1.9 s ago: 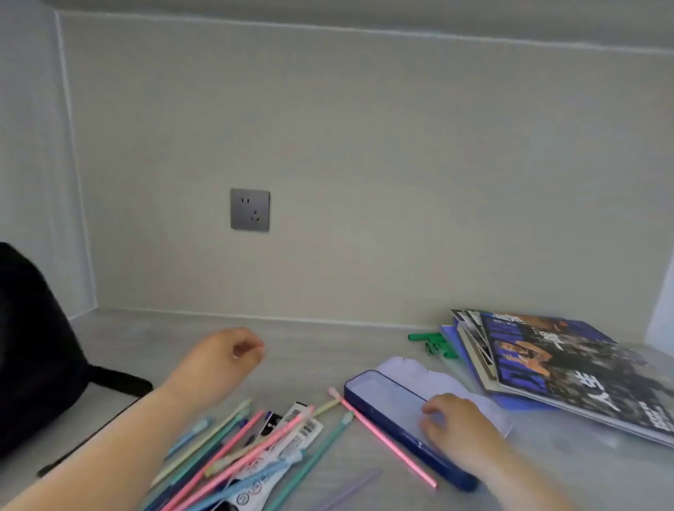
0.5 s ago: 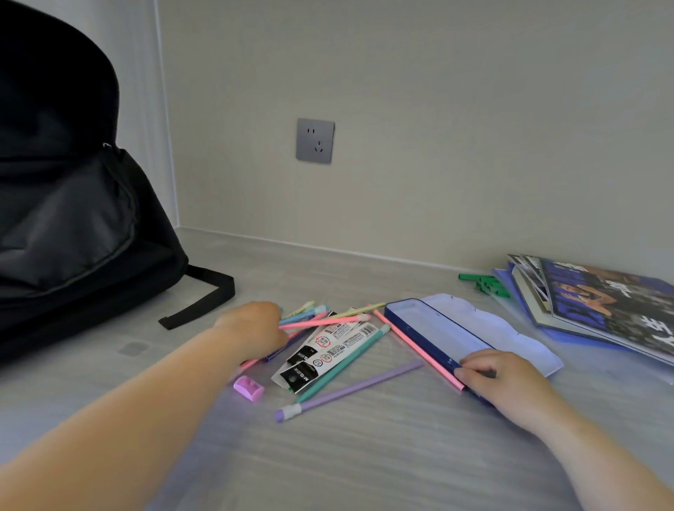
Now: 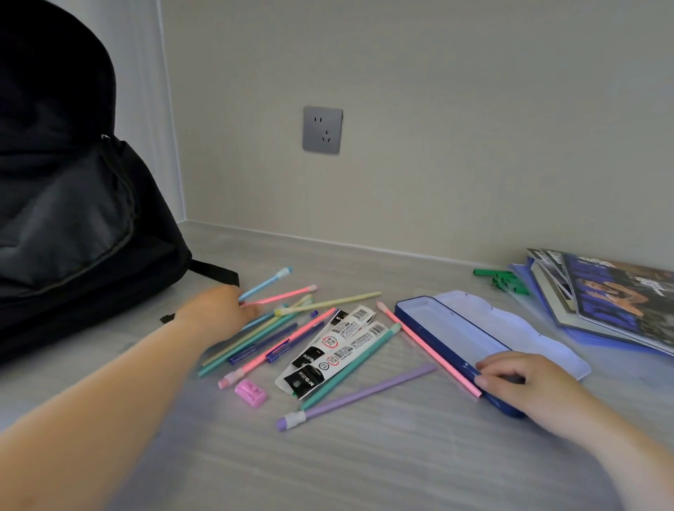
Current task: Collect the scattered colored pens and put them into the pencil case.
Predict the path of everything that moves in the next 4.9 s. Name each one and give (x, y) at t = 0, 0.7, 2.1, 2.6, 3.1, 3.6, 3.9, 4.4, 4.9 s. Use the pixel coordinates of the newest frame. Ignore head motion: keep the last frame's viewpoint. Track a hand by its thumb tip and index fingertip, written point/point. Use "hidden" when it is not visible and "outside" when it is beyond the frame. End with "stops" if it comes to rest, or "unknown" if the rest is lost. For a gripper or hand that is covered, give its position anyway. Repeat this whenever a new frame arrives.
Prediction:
blue tin pencil case: (472, 346) (472, 346) (472, 346) (472, 346) (472, 346) (472, 346) (472, 346) (460, 349) (478, 371)
bunch of pastel pencils (blue, green, yellow, pink): (253, 311) (302, 302) (502, 284) (467, 297) (449, 319) (430, 332) (428, 330) (470, 311) (514, 359)
left hand: (259, 302)/(239, 314) (299, 316)/(287, 313) (518, 259)/(516, 273) (469, 297)/(472, 295) (459, 329)/(456, 341) (448, 327)/(441, 352) (432, 347)/(426, 371) (420, 304)/(414, 305) (455, 344)/(450, 341)
right hand: (471, 378)/(481, 396) (470, 379)/(475, 395) (489, 148)/(514, 116) (431, 176)/(428, 188) (420, 197)/(412, 219) (409, 195)/(405, 200) (457, 173)/(435, 194) (479, 391)/(506, 332) (545, 422)/(533, 334)

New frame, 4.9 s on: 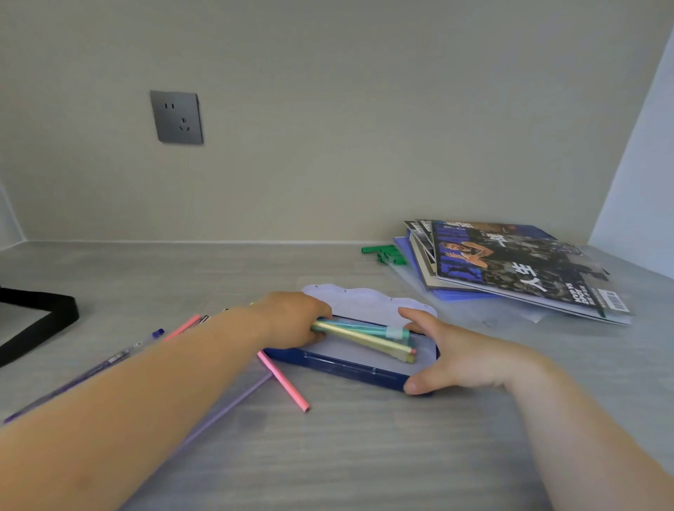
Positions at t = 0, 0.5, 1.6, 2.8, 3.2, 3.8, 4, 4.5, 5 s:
blue tin pencil case: (356, 348) (355, 352) (339, 348) stops
bunch of pastel pencils (blue, green, yellow, pink): (353, 335) (370, 351) (306, 337) stops
bunch of pink, teal and purple pencils: (269, 379) (269, 379) (269, 379) (222, 369) (226, 387) (130, 307) (85, 338) (98, 356) (81, 348)
left hand: (325, 328)/(325, 325) (346, 342)/(346, 322) (226, 372)/(239, 330) (225, 378)/(184, 378) (226, 385)/(220, 379) (114, 318)/(101, 338) (79, 385)/(60, 379) (67, 413)/(69, 423) (73, 397)/(27, 399)
right hand: (396, 387)/(391, 303) (388, 380)/(380, 322) (396, 353)/(386, 349) (280, 345)/(261, 338) (314, 335)/(303, 334) (317, 341)/(308, 334) stops

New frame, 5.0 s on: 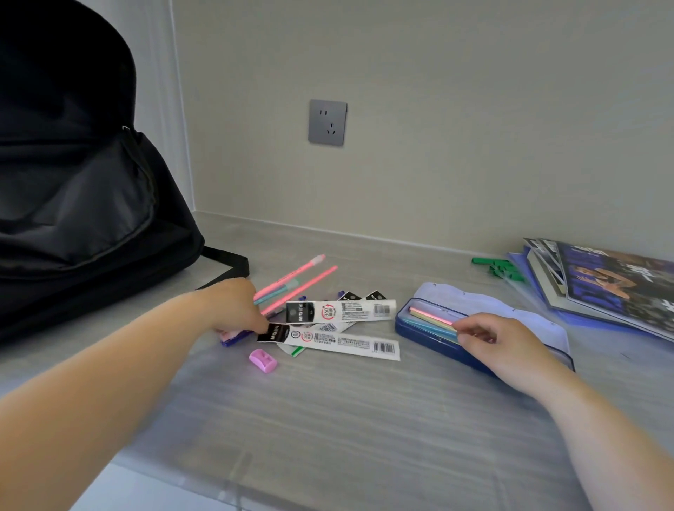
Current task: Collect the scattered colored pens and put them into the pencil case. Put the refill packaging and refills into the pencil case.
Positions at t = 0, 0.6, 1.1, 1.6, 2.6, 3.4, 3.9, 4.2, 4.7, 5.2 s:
bunch of pink, teal and purple pencils: (272, 295) (431, 293) (487, 327) (484, 326) (482, 331) (466, 336) stops
black and white refill packets: (332, 325) (332, 325) (332, 325) (332, 325) (332, 325) (332, 325) (352, 339) (339, 335) (306, 323) (305, 282)
left hand: (265, 329)/(246, 321) (407, 300)/(396, 312) (456, 318)/(464, 323) (439, 308)/(443, 319) (378, 278)/(373, 273) (421, 285)/(422, 273) (333, 375)/(327, 309) (316, 356)/(323, 312) (266, 302)/(276, 299) (241, 256)/(265, 272)
right hand: (454, 332)/(443, 326) (573, 310)/(577, 300) (562, 322)/(565, 321) (557, 317)/(550, 316) (547, 306)/(540, 304) (524, 323)/(522, 302) (442, 317)/(448, 277) (370, 360)/(355, 301) (331, 337)/(314, 311) (322, 305)/(322, 301)

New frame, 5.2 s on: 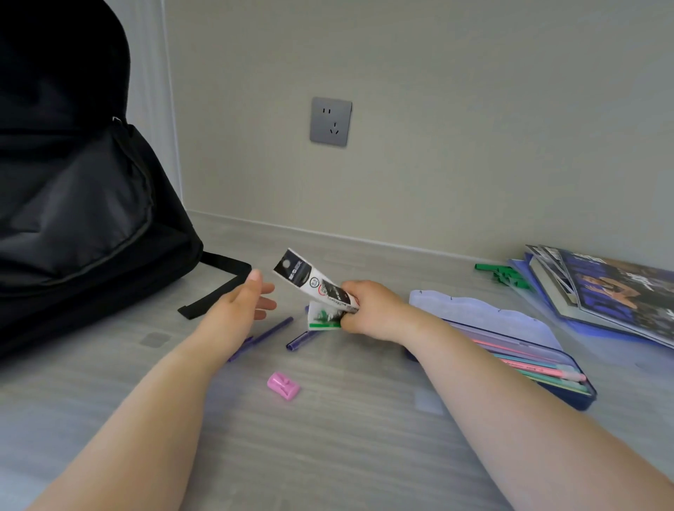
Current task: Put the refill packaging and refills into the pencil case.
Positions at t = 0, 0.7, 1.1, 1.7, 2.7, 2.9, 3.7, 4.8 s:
black and white refill packets: (324, 295) (474, 293) (496, 339) (519, 347) (505, 346) (495, 341) (493, 354) (493, 354)
pair of blue pens: (279, 335) (279, 335) (279, 335) (279, 335) (279, 335) (279, 335) (315, 318) (481, 336)
left hand: (255, 267)/(279, 283) (340, 297)/(355, 296) (451, 310)/(438, 268) (441, 325)/(447, 314) (464, 316)/(464, 314) (440, 309)/(439, 289) (295, 322)/(288, 313) (448, 324)/(479, 301)
right hand: (341, 319)/(344, 315) (479, 317)/(480, 315) (465, 347)/(462, 300) (545, 348)/(529, 328) (510, 337)/(490, 330) (512, 333)/(494, 319) (528, 333)/(536, 317) (507, 345)/(485, 330)

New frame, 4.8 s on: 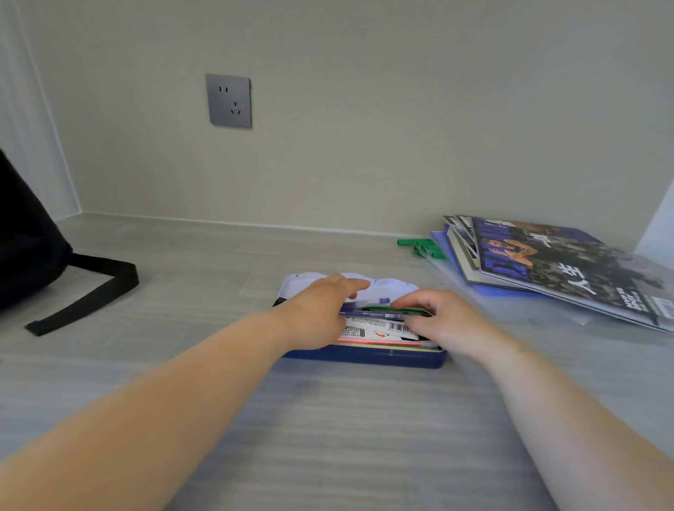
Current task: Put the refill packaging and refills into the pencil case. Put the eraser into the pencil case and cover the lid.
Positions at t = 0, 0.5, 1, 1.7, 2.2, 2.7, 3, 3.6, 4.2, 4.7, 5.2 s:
blue tin pencil case: (363, 329) (363, 329) (363, 329) (363, 329) (363, 329) (363, 329) (363, 329) (363, 329) (358, 307) (357, 324) (352, 321)
pair of blue pens: (363, 311) (337, 308) (350, 305) (356, 315) (356, 315) (356, 315) (356, 315) (356, 315) (356, 315) hidden hidden
small pink eraser: (132, 395) (132, 395) (132, 395) (132, 395) (132, 398) (338, 301) (405, 309) (409, 320) (409, 320) hidden hidden
left hand: (340, 302)/(373, 275) (289, 308)/(324, 302) (326, 296)/(338, 290) (256, 289)/(272, 292) (149, 409)/(161, 401) (348, 301)/(351, 297) (417, 304)/(416, 298) (314, 258)/(308, 246) (283, 241)/(307, 258) (323, 288)/(333, 291) (332, 294)/(331, 297)
right hand: (402, 316)/(382, 304) (394, 304)/(380, 291) (414, 299)/(395, 291) (418, 302)/(405, 289) (424, 296)/(414, 292) (437, 294)/(419, 292) (441, 293)/(421, 293) (424, 290)/(426, 281) (449, 255)/(423, 269) (383, 273)/(385, 293) (366, 295)/(381, 302)

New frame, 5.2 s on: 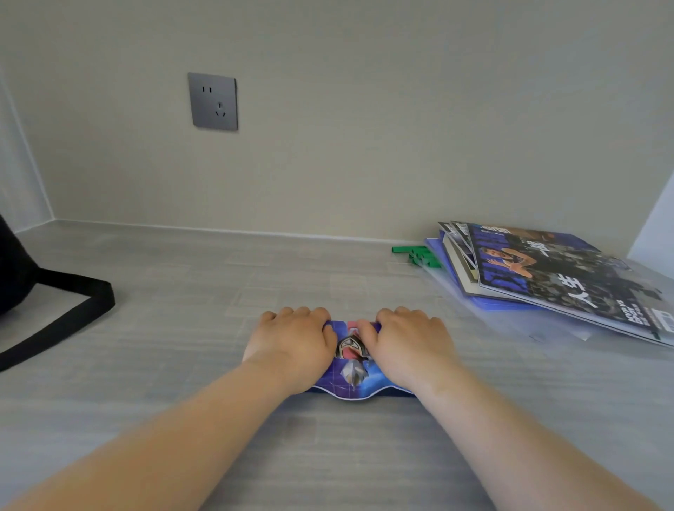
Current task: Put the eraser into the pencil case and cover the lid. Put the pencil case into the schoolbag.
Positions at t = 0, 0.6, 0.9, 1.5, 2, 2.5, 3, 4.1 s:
blue tin pencil case: (352, 363) (336, 362) (334, 355) (312, 374) outside hidden outside outside
left hand: (326, 315)/(325, 317) (327, 382)/(324, 317) (295, 378)/(298, 305) (237, 457)/(238, 409) outside outside outside outside
right hand: (363, 316)/(378, 321) (339, 347)/(343, 330) (331, 404)/(327, 321) (332, 366)/(298, 329) (57, 355)/(57, 323) outside outside outside

